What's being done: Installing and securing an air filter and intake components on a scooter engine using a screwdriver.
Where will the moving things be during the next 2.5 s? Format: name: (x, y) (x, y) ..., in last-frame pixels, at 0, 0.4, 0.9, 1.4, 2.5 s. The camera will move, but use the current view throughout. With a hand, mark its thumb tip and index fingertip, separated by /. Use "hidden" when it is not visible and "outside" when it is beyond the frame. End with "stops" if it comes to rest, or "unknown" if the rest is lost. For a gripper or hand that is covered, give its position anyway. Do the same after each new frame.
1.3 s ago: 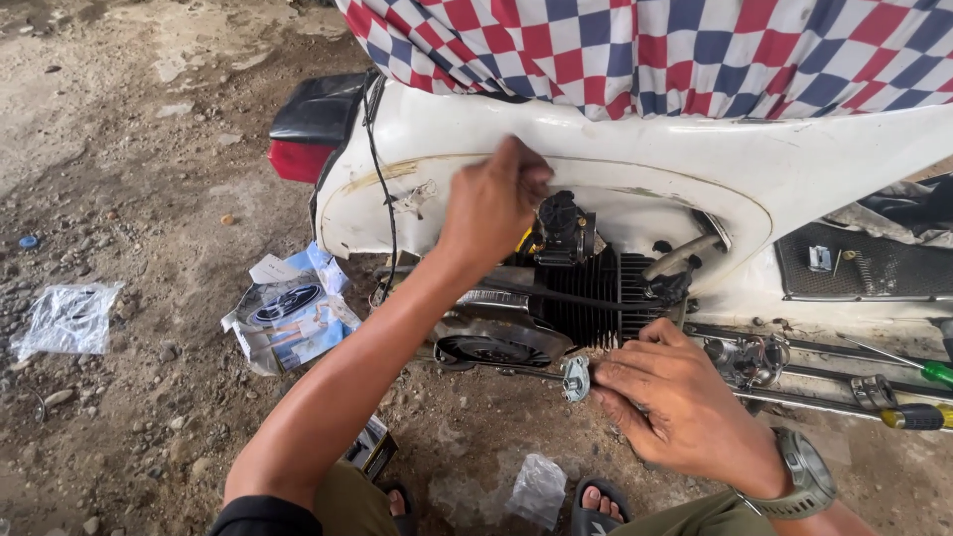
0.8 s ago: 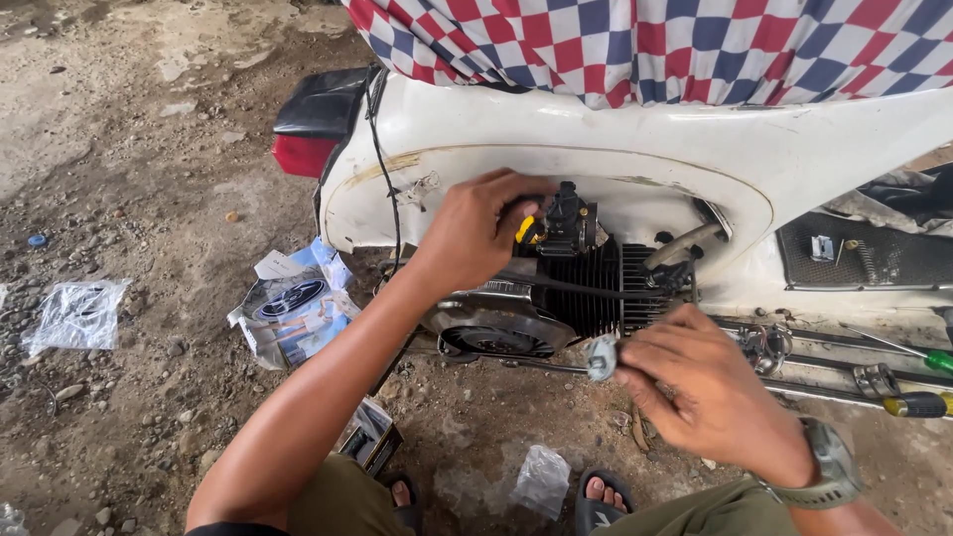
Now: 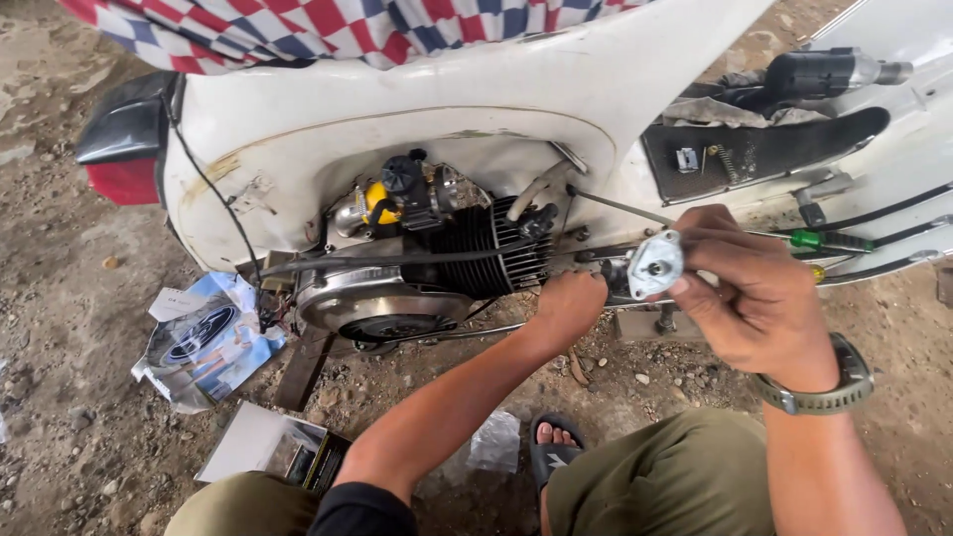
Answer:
silver carburetor top cap with cable: (655, 265) (614, 295) (486, 316) (467, 317) (456, 345)
left hand: (589, 291)/(584, 291) (602, 317)/(594, 316) (480, 354)/(469, 275) (459, 346)/(458, 289) (443, 372)/(450, 317)
right hand: (663, 287)/(664, 272) (624, 319)/(635, 307) (510, 335)/(502, 319) (490, 334)/(491, 313) (480, 357)/(478, 339)

